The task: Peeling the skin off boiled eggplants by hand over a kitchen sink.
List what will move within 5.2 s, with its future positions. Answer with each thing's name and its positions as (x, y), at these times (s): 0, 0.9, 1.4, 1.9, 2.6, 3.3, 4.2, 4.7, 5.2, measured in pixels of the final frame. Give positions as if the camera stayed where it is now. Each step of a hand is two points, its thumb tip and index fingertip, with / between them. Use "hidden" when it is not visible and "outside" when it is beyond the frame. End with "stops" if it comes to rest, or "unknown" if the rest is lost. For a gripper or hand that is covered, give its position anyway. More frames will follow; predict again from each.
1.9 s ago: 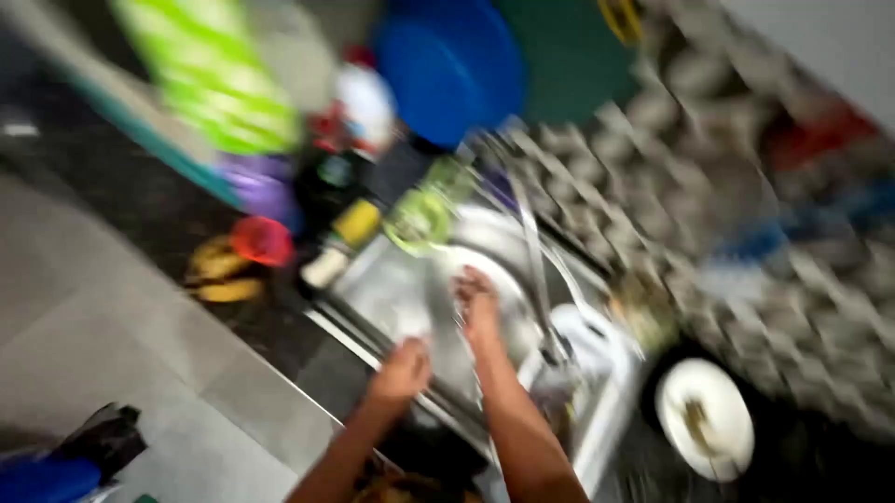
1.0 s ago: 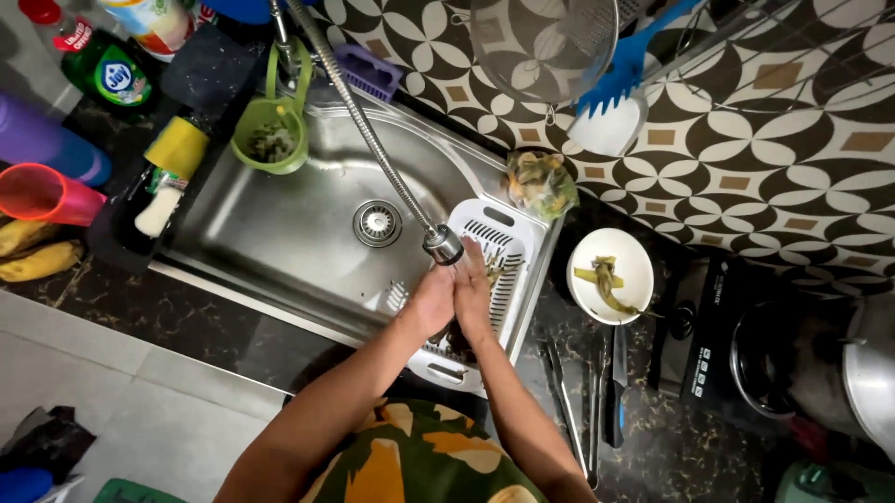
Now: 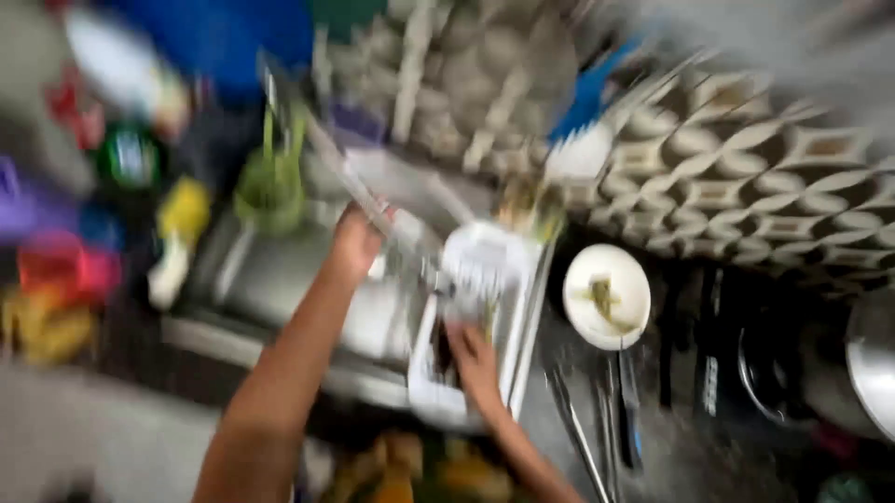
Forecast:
small boiled eggplant with long stem: hidden (489, 316) (489, 316) (489, 316) (489, 316) (489, 316) (488, 318) (462, 339) (482, 351)
left hand: (370, 195)/(377, 194) (306, 89)/(313, 77) (328, 197)/(319, 188) (337, 317)/(322, 284) (320, 345)/(309, 316) (329, 351)/(318, 321) (400, 376)/(398, 356) (437, 384)/(443, 367) (481, 378)/(482, 350)
right hand: (455, 336)/(450, 331) (461, 379)/(445, 357) (454, 381)/(447, 345) outside (569, 349)/(570, 346) outside (481, 366)/(495, 330) (463, 375)/(472, 363) (478, 379)/(487, 364)

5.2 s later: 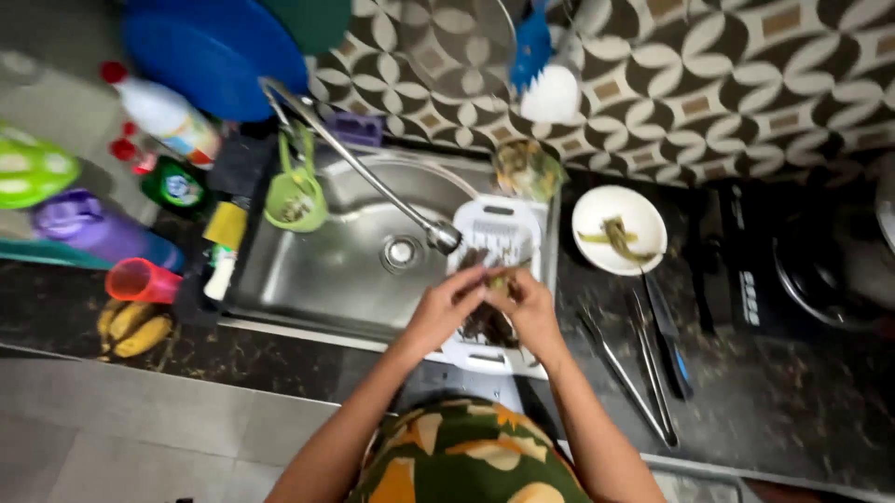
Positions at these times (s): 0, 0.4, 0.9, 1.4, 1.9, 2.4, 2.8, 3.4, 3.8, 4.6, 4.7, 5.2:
small boiled eggplant with long stem: (495, 282) (509, 276) (502, 284) (490, 287) (490, 283) (490, 290) (489, 291) (476, 267) (486, 288) (481, 277) (487, 279) (485, 272)
left hand: (483, 285)/(483, 266) (487, 287)/(493, 280) (510, 288)/(506, 266) (488, 269)/(483, 273) (490, 276)/(484, 274) (492, 281)/(491, 277) (485, 280)/(486, 277) (458, 252)/(461, 255) (481, 275)/(480, 281) (477, 268)/(479, 267) (484, 265)/(481, 267) (491, 256)/(491, 256)
right hand: (484, 292)/(491, 278) (516, 266)/(520, 260) (496, 287)/(508, 278) (499, 296)/(500, 296) (503, 289)/(504, 280) (495, 293)/(494, 288) (499, 292)/(499, 294) (522, 304)/(520, 301) (517, 288)/(521, 297) (518, 295)/(506, 290) (518, 287)/(512, 283) (493, 276)/(496, 268)

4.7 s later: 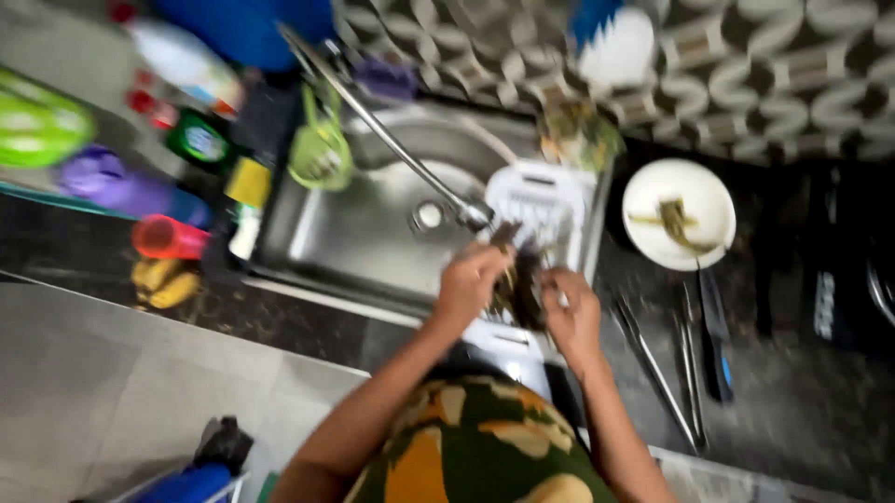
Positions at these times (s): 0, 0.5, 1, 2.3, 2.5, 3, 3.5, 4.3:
small boiled eggplant with long stem: (512, 268) (512, 262) (512, 271) (512, 273) (512, 269) (502, 250) (519, 276) (517, 275)
left hand: (508, 258)/(506, 259) (517, 250)/(517, 249) (517, 264)/(520, 261) (504, 261)/(505, 263) (503, 256)/(505, 262) (485, 236)/(490, 242) (519, 269)/(526, 269) (504, 258)/(512, 263)
right hand: (546, 283)/(539, 277) (518, 272)/(522, 263) (522, 275)/(520, 277) (525, 280)/(523, 277) (527, 281)/(529, 283) (547, 289)/(542, 283) (521, 286)/(520, 278) (539, 282)/(536, 286)

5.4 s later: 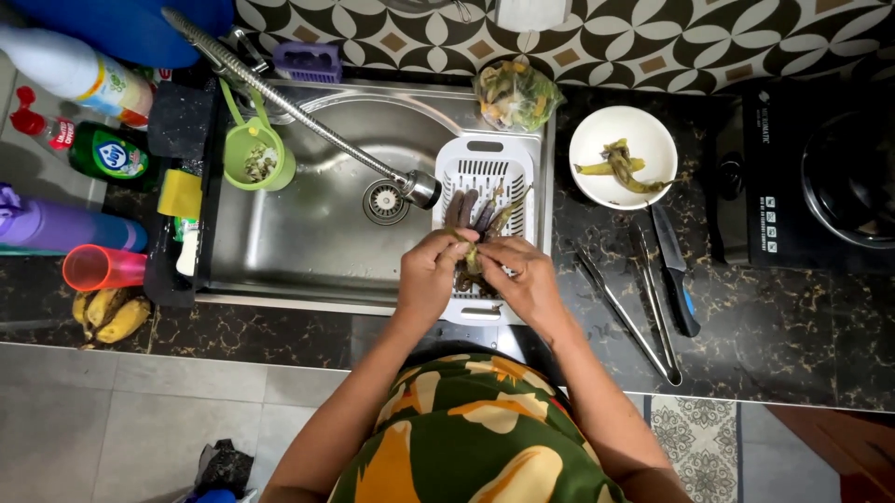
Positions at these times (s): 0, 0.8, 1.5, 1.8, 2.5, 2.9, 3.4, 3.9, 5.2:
small boiled eggplant with long stem: (473, 258) (476, 260) (441, 230) (456, 238) (460, 259) (458, 252) (468, 264) stops
left hand: (462, 240)/(475, 239) (466, 253)/(468, 238) (413, 215)/(410, 194) (431, 222)/(429, 201) (432, 228)/(431, 208) (438, 234)/(439, 215) (463, 255)/(469, 243) (459, 260)/(467, 249) (463, 255)/(472, 238)
right hand: (477, 262)/(475, 250) (495, 255)/(490, 258) (514, 262)/(513, 263) (495, 250)/(489, 231) (490, 270)/(483, 262) (483, 269)/(479, 248) (474, 266)/(473, 260) (480, 262)/(481, 261) (478, 266)/(470, 259)

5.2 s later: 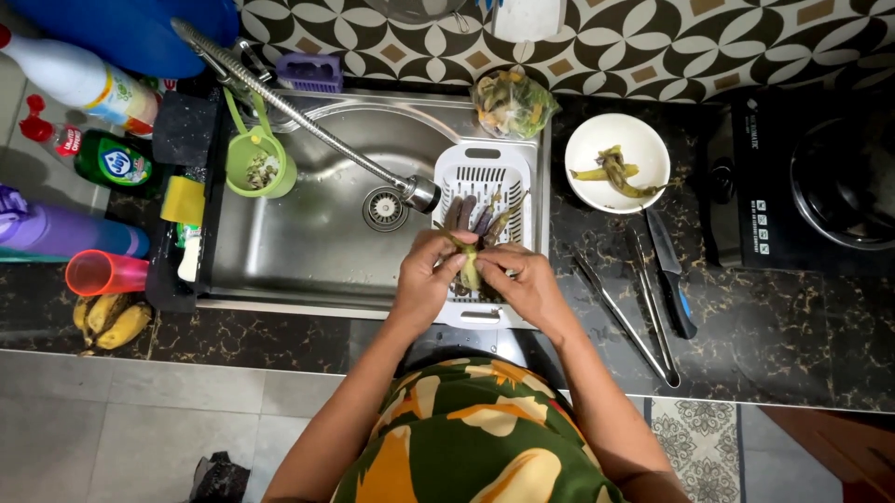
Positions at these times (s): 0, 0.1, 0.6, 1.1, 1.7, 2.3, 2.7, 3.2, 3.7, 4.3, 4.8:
small boiled eggplant with long stem: (470, 267) (469, 267) (473, 263) (461, 256) (452, 257) (466, 271) (451, 255) (441, 246) (462, 272) (468, 273) (451, 245)
left hand: (464, 255)/(473, 239) (463, 258)/(472, 240) (484, 268)/(477, 247) (442, 250)/(445, 231) (444, 252)/(447, 234) (467, 268)/(472, 253) (441, 250)/(448, 229) (430, 244)/(439, 224) (459, 263)/(469, 247) (464, 266)/(465, 247) (430, 241)/(432, 219)
right hand: (478, 266)/(471, 259) (479, 267)/(472, 265) (480, 263)/(482, 273) (491, 263)/(491, 271) (475, 264)/(474, 254) (471, 271)/(471, 274) (485, 269)/(484, 275) (488, 267)/(480, 256) (468, 272)/(465, 271) (479, 261)/(476, 262) (495, 266)/(495, 270)

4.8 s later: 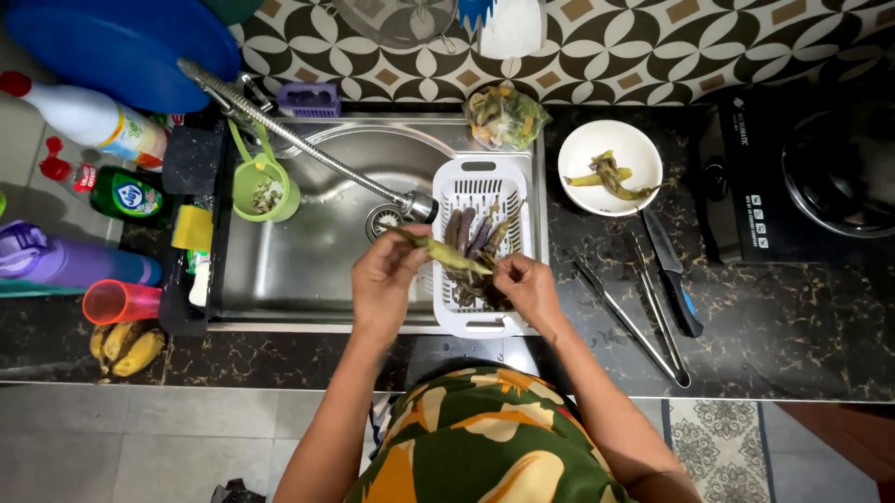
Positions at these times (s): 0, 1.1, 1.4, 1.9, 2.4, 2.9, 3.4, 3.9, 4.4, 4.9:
small boiled eggplant with long stem: (447, 254) (445, 258) (453, 258) (469, 248) (479, 248) (479, 261) (483, 244) (477, 241) (471, 238) (464, 234)
brownish-purple boiled eggplant: (466, 226) (466, 226) (466, 226) (466, 226) (466, 226) (466, 226) (466, 226) (454, 236) (446, 246) (473, 243)
left hand: (425, 251)/(426, 229) (417, 244)/(416, 223) (419, 242)/(417, 222) (473, 235)/(462, 223) (471, 227)/(467, 235) (459, 228)/(458, 233) (444, 274)/(453, 265) (449, 299)/(456, 291) (435, 265)/(432, 243) (410, 251)/(428, 253)
right hand: (494, 273)/(493, 276) (479, 286)/(480, 268) (489, 279)/(488, 270) (498, 267)/(497, 257) (475, 275)/(484, 243) (487, 284)/(478, 275) (484, 281)/(474, 276) (454, 222)/(467, 221) (455, 246)/(458, 230) (500, 237)/(499, 209)

